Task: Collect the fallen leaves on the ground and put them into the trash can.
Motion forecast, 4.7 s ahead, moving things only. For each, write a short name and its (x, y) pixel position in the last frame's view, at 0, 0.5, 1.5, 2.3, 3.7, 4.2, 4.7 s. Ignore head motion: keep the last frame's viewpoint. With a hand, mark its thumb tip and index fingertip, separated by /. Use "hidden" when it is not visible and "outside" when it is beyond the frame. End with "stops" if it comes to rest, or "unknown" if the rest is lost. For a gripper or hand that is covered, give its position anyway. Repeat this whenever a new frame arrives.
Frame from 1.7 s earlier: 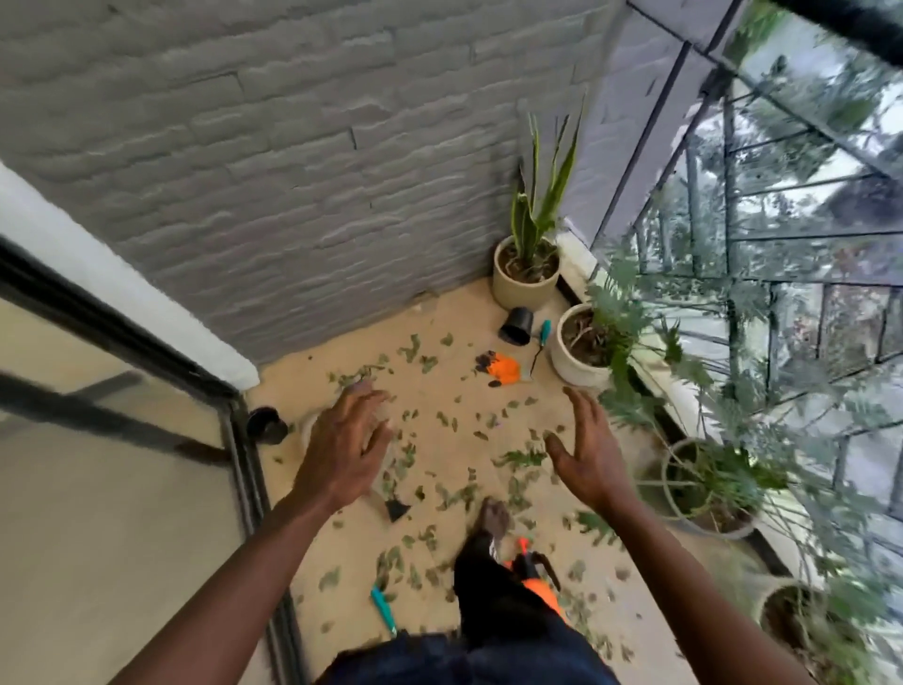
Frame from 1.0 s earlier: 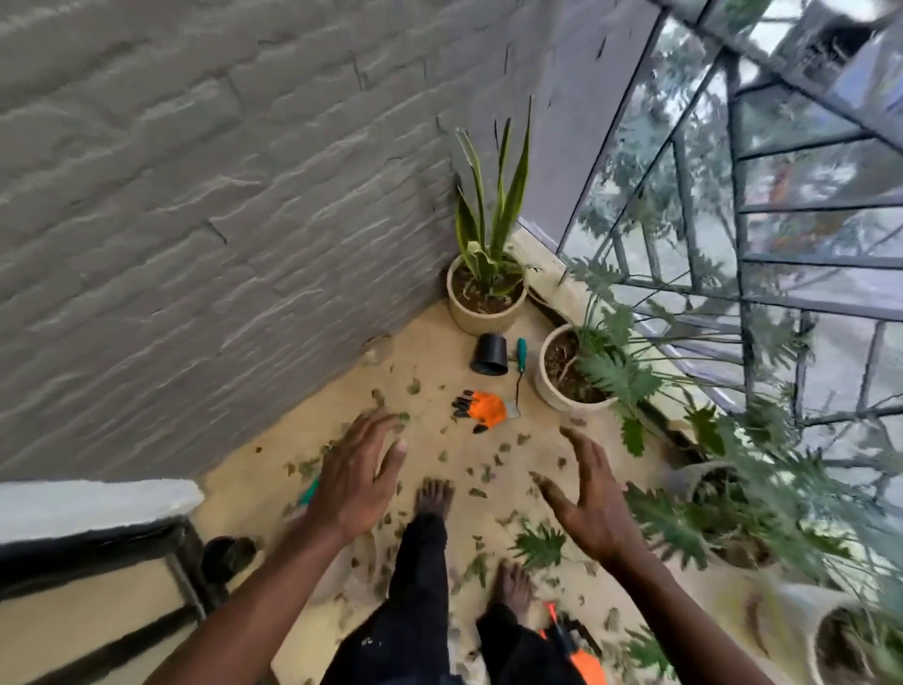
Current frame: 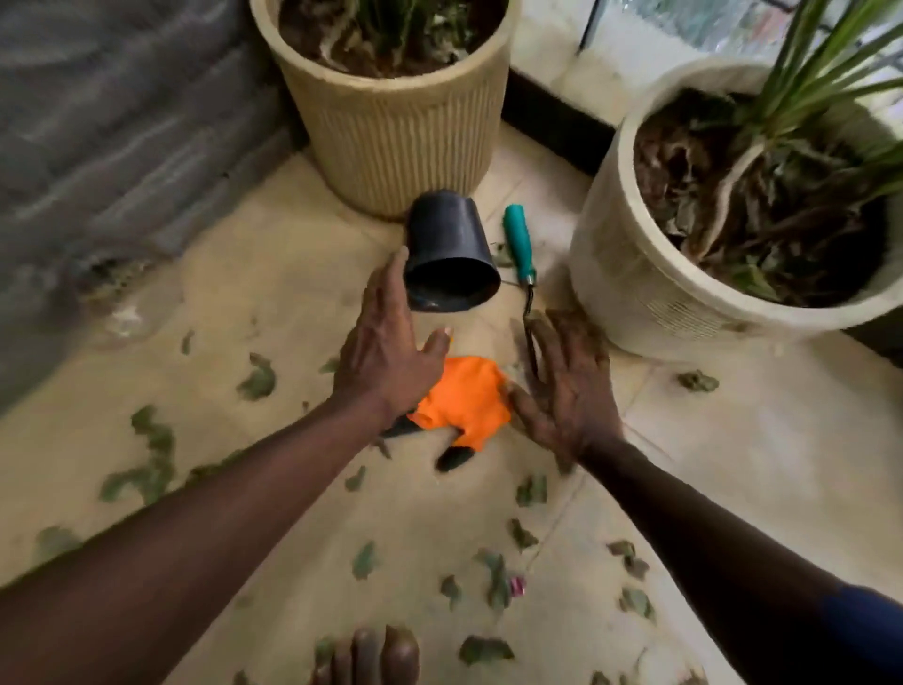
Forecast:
small black plastic pot: (449, 254) (389, 256) (289, 217) stops
orange gardening glove with black fingertips: (460, 401) (460, 401) (460, 401) (450, 389) (487, 267) stops
pile of dried green leaves: hidden hidden hidden hidden hidden (370, 448) (351, 438)
left hand: (446, 330)/(396, 250) (341, 274)/(344, 283) (501, 269)/(501, 227) (384, 300)/(381, 300) (411, 403)/(394, 350) (346, 416)/(332, 357) (274, 377)/(236, 327)
right hand: (507, 378)/(533, 324) (488, 367)/(512, 322) (490, 360)/(523, 312) (489, 367)/(503, 360) (617, 473)/(682, 462) (353, 449)/(387, 380) (344, 437)/(378, 363)

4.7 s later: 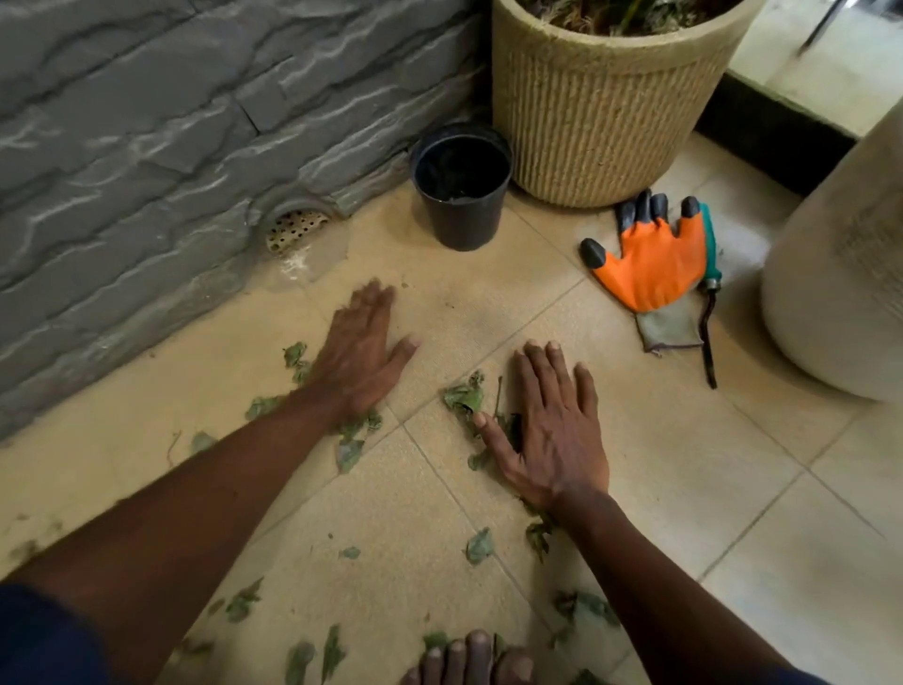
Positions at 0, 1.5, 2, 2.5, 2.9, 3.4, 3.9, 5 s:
pile of dried green leaves: (483, 417) (463, 450) (439, 452) (438, 457) (423, 498) (390, 490) (390, 466) (381, 471)
left hand: (418, 339)/(388, 287) (427, 440)/(401, 382) (390, 450)/(359, 389) (381, 464)/(349, 402) (379, 463)/(347, 400) (350, 448)/(321, 396) (261, 445)/(203, 417) (316, 460)/(283, 422)
right hand: (481, 411)/(524, 345) (579, 555)/(652, 504) (478, 390)/(525, 345) (391, 356)/(414, 284) (424, 538)/(401, 431) (365, 525)/(355, 462) (363, 502)/(372, 410) (419, 455)/(451, 397)

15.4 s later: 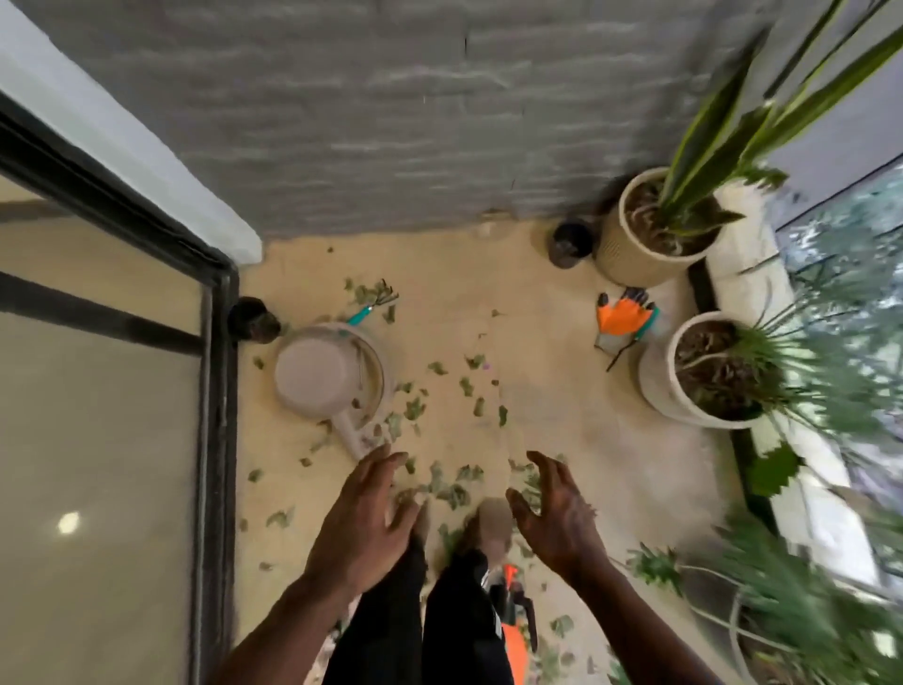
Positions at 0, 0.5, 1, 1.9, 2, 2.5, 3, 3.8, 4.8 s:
small handful of dried green leaves: (459, 388) (459, 388) (456, 382) (451, 387) (451, 389) (440, 398) (426, 422) (483, 382) (494, 388)
left hand: (419, 496)/(405, 452) (422, 445)/(400, 424) (452, 407)/(439, 383) (450, 376)/(442, 350) (448, 374)/(439, 348) (415, 375)/(406, 356) (416, 375)/(401, 355) (455, 411)/(447, 378) (460, 403)/(458, 358)
right hand: (511, 493)/(529, 452) (474, 442)/(500, 412) (469, 401)/(491, 378) (477, 333)/(492, 308) (466, 346)/(475, 318) (434, 417)/(445, 367) (419, 436)/(410, 402) (479, 372)/(479, 377) (491, 376)/(494, 389)

